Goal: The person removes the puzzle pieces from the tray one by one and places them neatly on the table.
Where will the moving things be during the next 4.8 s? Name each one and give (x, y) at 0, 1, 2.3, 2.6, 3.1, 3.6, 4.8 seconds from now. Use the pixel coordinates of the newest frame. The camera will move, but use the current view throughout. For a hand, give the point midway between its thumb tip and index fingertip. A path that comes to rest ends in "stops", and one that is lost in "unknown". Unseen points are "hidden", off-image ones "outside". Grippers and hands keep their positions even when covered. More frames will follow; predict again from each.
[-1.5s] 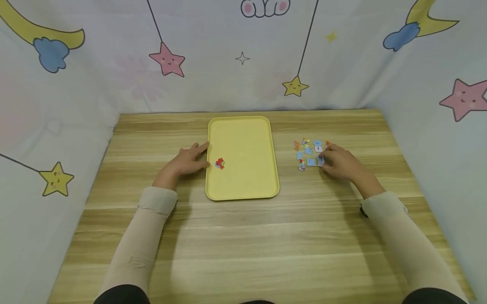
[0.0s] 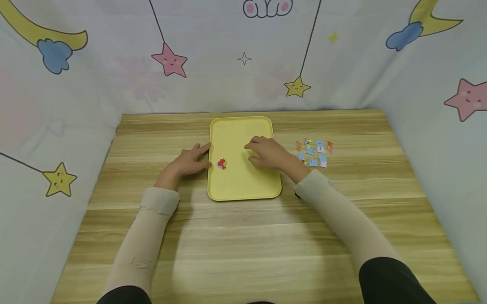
red and blue puzzle piece: (222, 164) (222, 164) (224, 164) (231, 162) (248, 157) (263, 154) (322, 152)
right hand: (244, 154) (221, 162) (220, 166) (226, 163) (243, 159) (257, 156) (314, 154)

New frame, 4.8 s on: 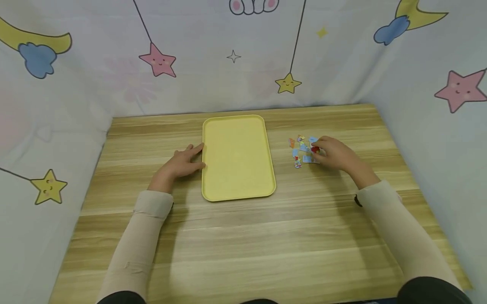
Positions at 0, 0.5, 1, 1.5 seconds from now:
red and blue puzzle piece: (315, 149) (324, 154) (326, 155) hidden
right hand: (307, 152) (315, 155) (318, 158) unknown

